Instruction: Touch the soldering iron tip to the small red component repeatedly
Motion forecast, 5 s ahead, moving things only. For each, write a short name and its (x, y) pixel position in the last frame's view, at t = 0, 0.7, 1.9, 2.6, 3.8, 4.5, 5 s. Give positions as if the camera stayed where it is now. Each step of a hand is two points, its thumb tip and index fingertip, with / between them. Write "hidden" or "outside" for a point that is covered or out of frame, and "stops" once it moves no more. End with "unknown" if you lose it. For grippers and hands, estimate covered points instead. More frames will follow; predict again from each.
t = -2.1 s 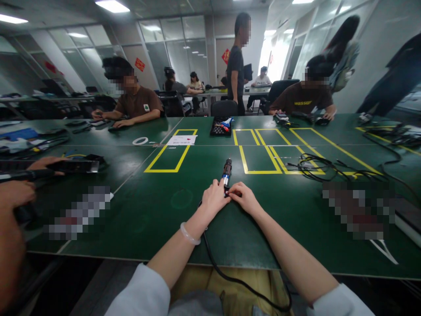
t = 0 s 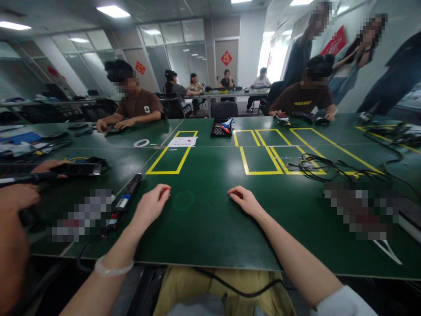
black corded soldering iron with blue label: (124, 202) (124, 202) (124, 202) (124, 202) (131, 197) (218, 180) (229, 179)
left hand: (168, 192)/(170, 191) (231, 190)/(234, 183) (230, 194)/(228, 192) (230, 195)/(228, 193) (135, 217)/(129, 209) (221, 201)/(216, 188) (232, 198)/(227, 186)

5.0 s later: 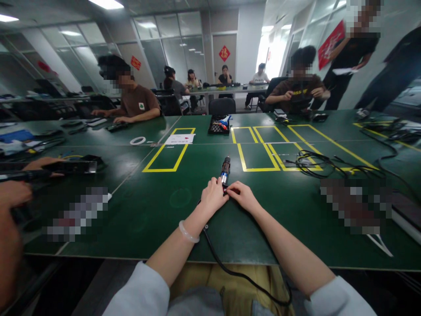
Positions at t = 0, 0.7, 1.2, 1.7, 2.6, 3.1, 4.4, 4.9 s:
black corded soldering iron with blue label: (224, 175) (188, 180) (126, 196) (121, 194) (114, 196) stops
left hand: (228, 194)/(223, 183) (187, 198)/(182, 185) (123, 212)/(117, 202) (125, 206)/(119, 208) (226, 188)/(225, 188) (227, 189)/(224, 189) (221, 190)/(224, 186) (132, 207)/(120, 195)

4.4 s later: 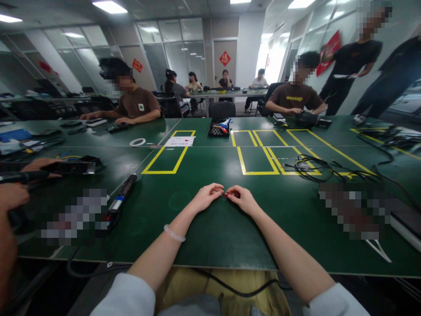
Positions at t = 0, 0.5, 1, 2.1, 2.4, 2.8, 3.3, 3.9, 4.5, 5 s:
black corded soldering iron with blue label: (118, 202) (118, 202) (125, 198) (225, 178) (226, 178) (200, 184) (127, 198) (122, 202) stops
left hand: (222, 194)/(224, 190) (132, 210)/(121, 198) (133, 216)/(124, 207) (228, 199)/(224, 185) (229, 195)/(223, 180) (198, 201)/(193, 186) (127, 214)/(120, 203) (162, 196)/(161, 195) (229, 188)/(231, 181) (228, 194)/(226, 191)

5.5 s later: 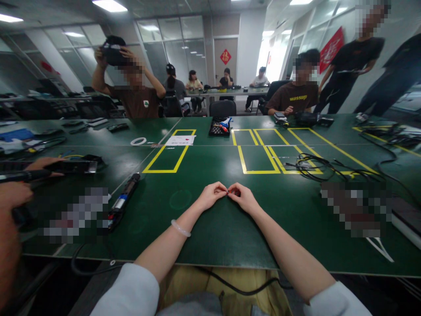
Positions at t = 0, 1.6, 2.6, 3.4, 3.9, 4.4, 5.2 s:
black corded soldering iron with blue label: (122, 200) hidden (220, 177) (202, 181) (121, 197) (120, 198) (117, 200)

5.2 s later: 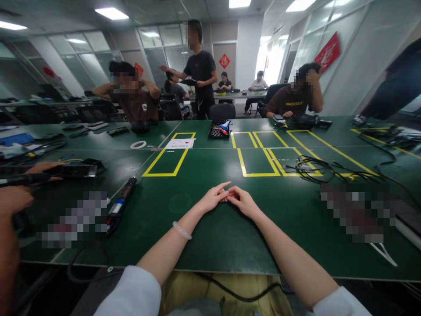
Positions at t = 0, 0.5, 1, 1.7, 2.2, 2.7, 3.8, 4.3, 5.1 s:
black corded soldering iron with blue label: (120, 204) (120, 204) (120, 204) (120, 204) (120, 204) (125, 204) (225, 182) (214, 184) (127, 195)
left hand: (229, 193)/(231, 183) (227, 193)/(226, 195) (228, 199)/(226, 195) (228, 198)/(227, 197) (155, 206)/(148, 193) (133, 221)/(124, 214) (230, 202)/(224, 189) (214, 203)/(208, 186) (127, 212)/(119, 212)

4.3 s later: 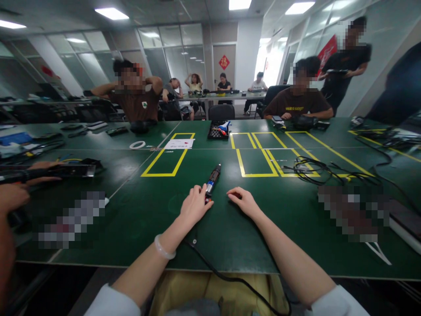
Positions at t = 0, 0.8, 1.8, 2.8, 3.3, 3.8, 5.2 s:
black corded soldering iron with blue label: (212, 183) (126, 194) (124, 197) (124, 197) (124, 197) (124, 197) (134, 194)
left hand: (212, 201)/(206, 186) (126, 211)/(118, 210) (224, 197)/(222, 196) (220, 198)/(219, 195) (219, 198)/(219, 196) (217, 197)/(215, 194) (140, 211)/(134, 199)
right hand: (230, 196)/(228, 196) (227, 197)/(225, 198) (225, 197)/(224, 195) (222, 198)/(221, 195) stops

